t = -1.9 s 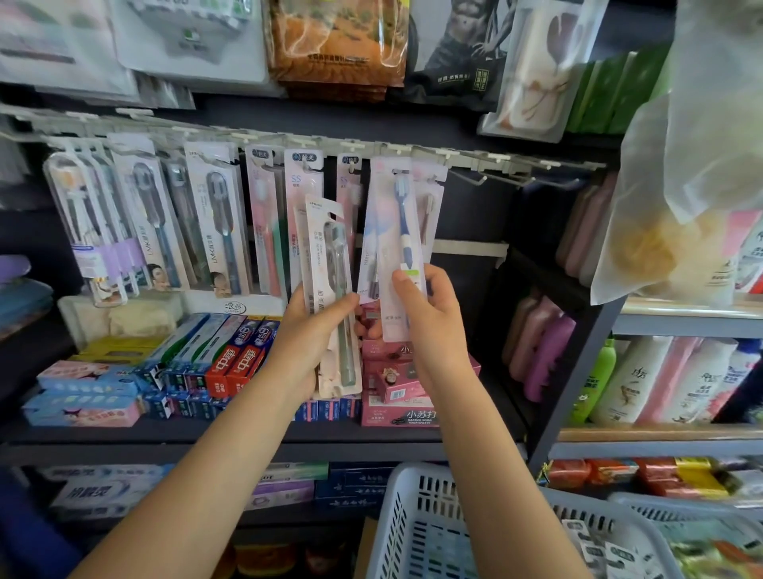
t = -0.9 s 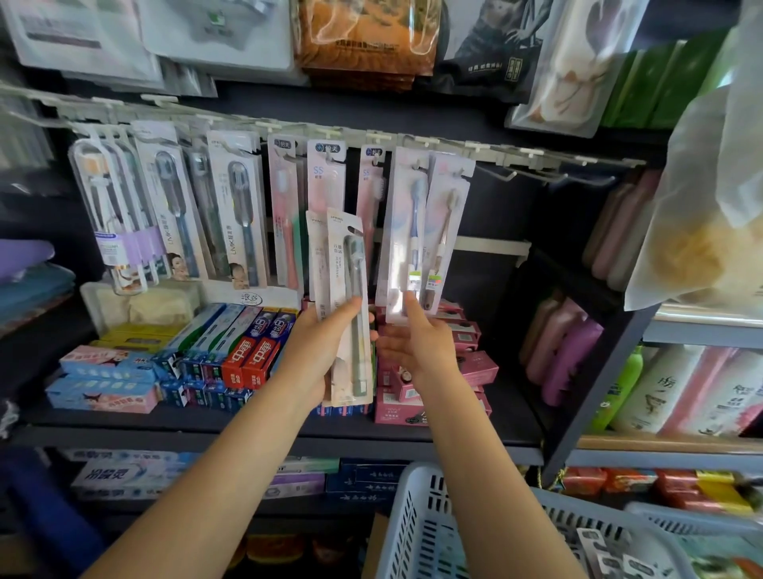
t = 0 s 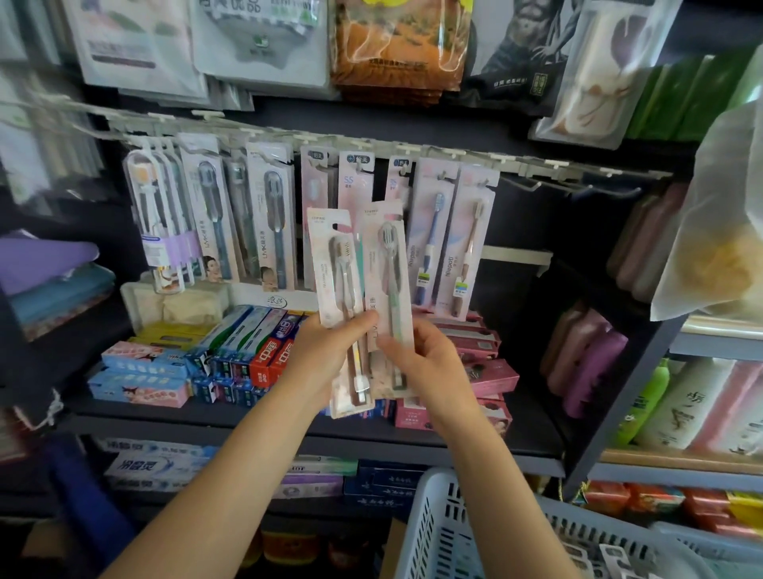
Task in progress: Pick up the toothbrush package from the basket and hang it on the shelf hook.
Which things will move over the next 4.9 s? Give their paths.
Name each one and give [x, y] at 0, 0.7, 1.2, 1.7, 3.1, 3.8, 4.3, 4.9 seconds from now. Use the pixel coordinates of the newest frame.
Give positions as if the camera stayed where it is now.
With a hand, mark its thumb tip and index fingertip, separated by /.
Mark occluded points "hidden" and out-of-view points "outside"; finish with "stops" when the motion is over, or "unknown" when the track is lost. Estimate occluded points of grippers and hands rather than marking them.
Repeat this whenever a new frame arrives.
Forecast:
gray-green toothbrush in beige package: [390, 298] [281, 252] [283, 232] [300, 221] [275, 204] stops
brown toothbrush in beige package: [340, 310] [191, 298] [174, 271] [189, 272] [206, 210] [208, 211] [220, 203] hidden
left hand: [377, 314]/[371, 300] [221, 274]/[229, 272] [208, 253]/[218, 253] [218, 264]/[228, 258] [226, 231]/[237, 235] [231, 277]/[231, 279] [232, 271]/[236, 281] [393, 564]/[391, 527]
right hand: [384, 334]/[381, 329] [271, 267]/[263, 267] [258, 248]/[257, 244] [274, 272]/[290, 291] [238, 228]/[235, 242] [245, 273]/[238, 290] [243, 273]/[238, 298] [452, 562]/[449, 576]

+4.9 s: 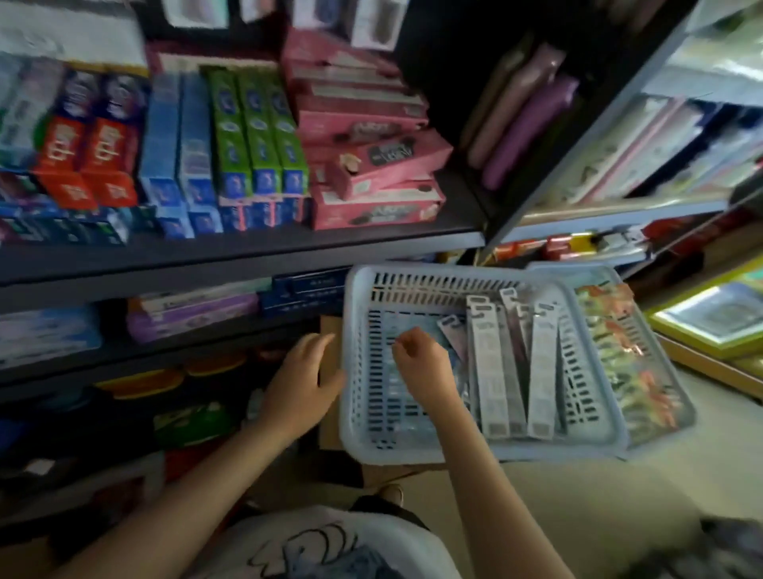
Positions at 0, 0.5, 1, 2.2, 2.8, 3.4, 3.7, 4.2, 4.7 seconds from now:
light blue toothbrush in pink-teal package: hidden hidden hidden [541, 364] [540, 364] [513, 208] [251, 4] outside outside
light blue toothbrush in pink-teal package: hidden hidden hidden [477, 322] [452, 319] [366, 139] outside outside outside
green toothbrush in pink-teal package: hidden hidden hidden [455, 339] [445, 341] [388, 178] outside outside outside
light blue toothbrush in pink-teal package: hidden hidden hidden [428, 345] [434, 337] [349, 194] [234, 119] outside outside
left hand: [348, 360]/[336, 329] [404, 373]/[358, 332] [398, 371]/[359, 331] [460, 351]/[442, 331] [467, 336]/[457, 320] [438, 219]/[417, 176] [242, 81]/[212, 30] outside outside
right hand: [399, 341]/[398, 352] [451, 360]/[488, 344] [410, 390]/[426, 355] [471, 332]/[463, 320] [475, 318]/[463, 331] [426, 128]/[383, 150] [235, 29]/[232, 110] outside outside

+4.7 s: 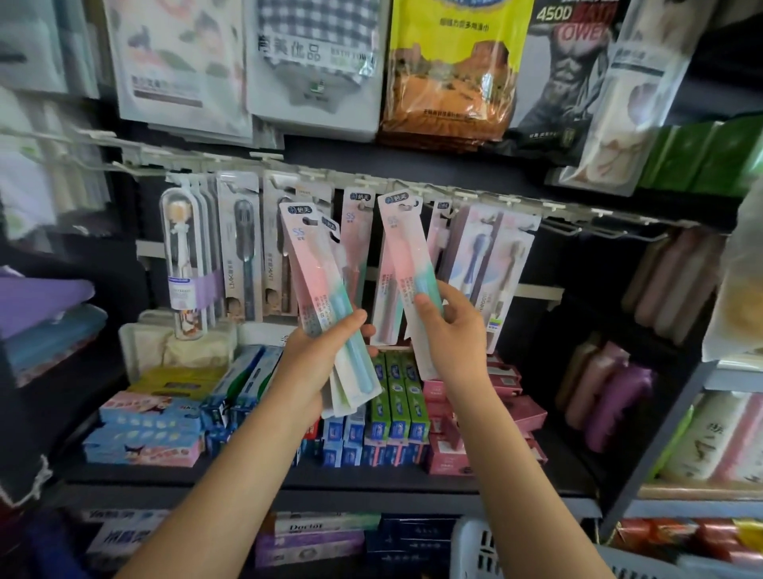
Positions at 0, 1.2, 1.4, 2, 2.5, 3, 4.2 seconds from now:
light blue toothbrush in pink-teal package: [415, 284] [396, 268] [394, 265] [393, 274] [393, 274] [393, 274] hidden
light blue toothbrush in pink-teal package: [330, 304] [333, 305] [329, 310] [335, 314] [416, 298] [418, 280] [396, 278]
green toothbrush in pink-teal package: [336, 318] [340, 318] [336, 320] [342, 328] [369, 337] [365, 333] [354, 328]
light blue toothbrush in pink-teal package: [310, 313] hidden hidden [315, 329] [341, 316] [331, 314] [323, 312]
left hand: [365, 311]/[360, 309] [366, 315]/[358, 314] [361, 321]/[356, 320] [380, 330]/[361, 326] [388, 321]/[383, 335] [374, 321]/[381, 335] [362, 321]/[367, 328]
right hand: [423, 290]/[422, 276] [400, 287]/[403, 296] [394, 281]/[396, 296] [389, 316]/[381, 330] [419, 360]/[414, 357] [422, 326]/[413, 328] [396, 328]/[387, 344]

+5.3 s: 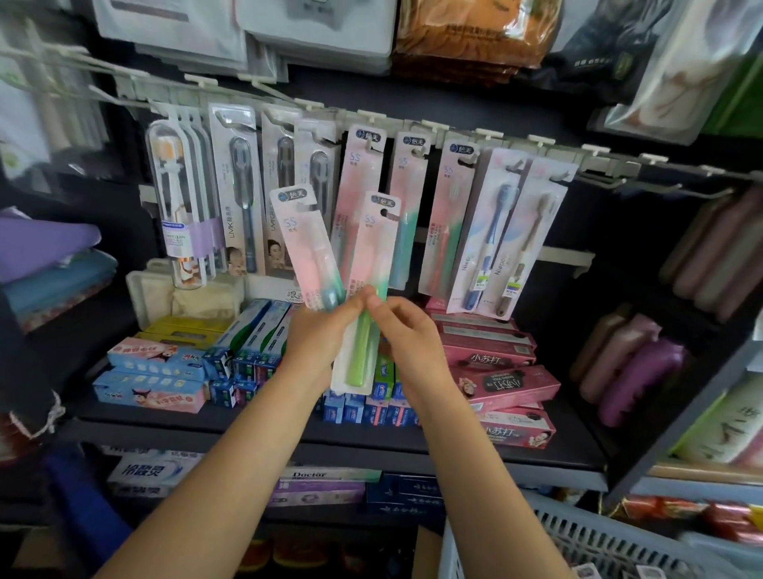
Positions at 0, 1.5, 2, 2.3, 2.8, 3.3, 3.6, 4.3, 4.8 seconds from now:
green toothbrush in pink-teal package: [366, 293] [359, 226] [361, 219] [361, 213] [364, 201] stops
light blue toothbrush in pink-teal package: [312, 269] [292, 217] [306, 294] [301, 304] [310, 305] [441, 262] [466, 247] [473, 234] [454, 234]
left hand: [375, 289]/[360, 287] [341, 237]/[329, 229] [342, 301]/[334, 302] [326, 303]/[321, 309] [321, 301]/[324, 300] [432, 286]/[434, 286] [458, 262]/[458, 266] [464, 238]/[467, 251] [431, 314]/[431, 318]
right hand: [367, 296]/[362, 319] [363, 215]/[363, 243] [357, 303]/[345, 314] [357, 289]/[346, 304] [352, 295]/[342, 316] [444, 287]/[432, 292] [475, 277]/[462, 275] [487, 246]/[472, 255] [443, 325]/[430, 334]

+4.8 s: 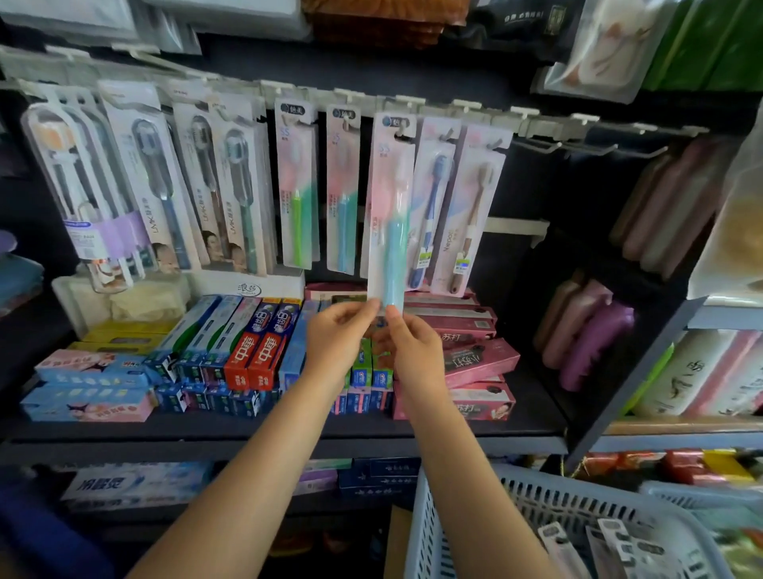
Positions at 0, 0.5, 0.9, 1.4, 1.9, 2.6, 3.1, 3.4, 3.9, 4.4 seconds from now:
light blue toothbrush in pink-teal package: [391, 212] [384, 200] [374, 217] stops
pink toothbrush in pink-teal package: hidden hidden hidden hidden hidden hidden outside outside [593, 573] [526, 540]
light blue toothbrush in pink-teal package: hidden hidden hidden hidden hidden hidden hidden outside [545, 573] [462, 509]
lilac toothbrush in pink-teal package: hidden hidden hidden hidden hidden hidden outside outside [532, 574] [450, 528]
green toothbrush in pink-teal package: hidden hidden hidden hidden hidden hidden outside outside [514, 576] [439, 545]
left hand: [376, 299]/[377, 303] [368, 269]/[371, 276] [361, 290]/[362, 296] [475, 559]/[449, 510] outside/[426, 560] outside/[425, 550] [547, 572]/[527, 549] [523, 573]/[524, 548] [573, 562]/[525, 531] [479, 512]/[463, 477]
right hand: [389, 309]/[377, 320] [374, 280]/[364, 286] [381, 300]/[377, 304] [518, 544]/[518, 537] outside/[628, 569] outside/[519, 536] outside/[526, 552] [560, 554]/[548, 544] [553, 496]/[516, 515] [497, 467]/[491, 506]

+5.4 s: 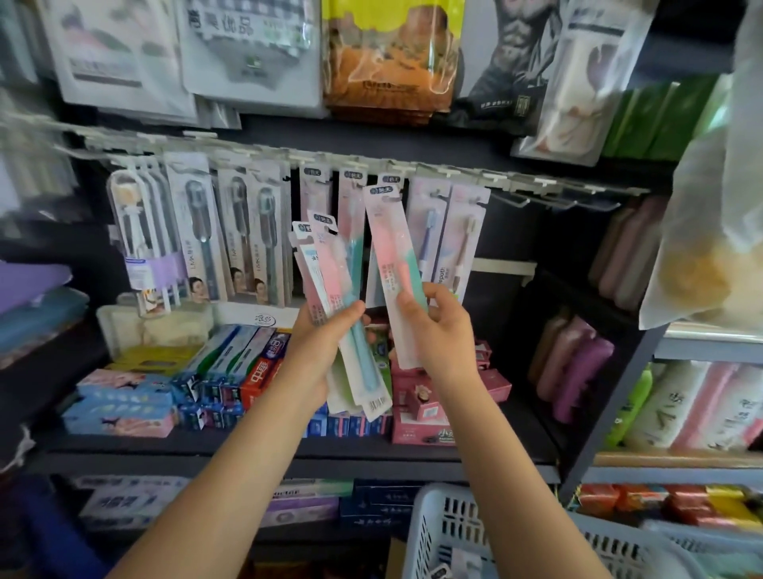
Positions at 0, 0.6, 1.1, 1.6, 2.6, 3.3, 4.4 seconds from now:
pink toothbrush in pink-teal package: [398, 275] [397, 257] [391, 251] [385, 239] stops
light blue toothbrush in pink-teal package: [347, 313] [342, 310] [343, 329] [360, 306] [351, 253] [336, 237] [336, 237]
lilac toothbrush in pink-teal package: [327, 304] [317, 298] [317, 320] [322, 331] [293, 311] [281, 314] [296, 320]
green toothbrush in pink-teal package: [320, 325] [311, 320] [314, 340] [303, 344] [277, 326] [266, 324] [262, 335]
left hand: [364, 303]/[349, 290] [356, 300]/[344, 287] [351, 312]/[347, 307] [342, 318]/[327, 303] [306, 297]/[294, 279] [294, 309]/[276, 293] [299, 329]/[295, 320]
right hand: [405, 291]/[405, 288] [397, 272]/[396, 288] [382, 304]/[377, 338] [354, 332]/[357, 333] [349, 273]/[346, 284] [276, 346]/[297, 331] [315, 343]/[301, 355]

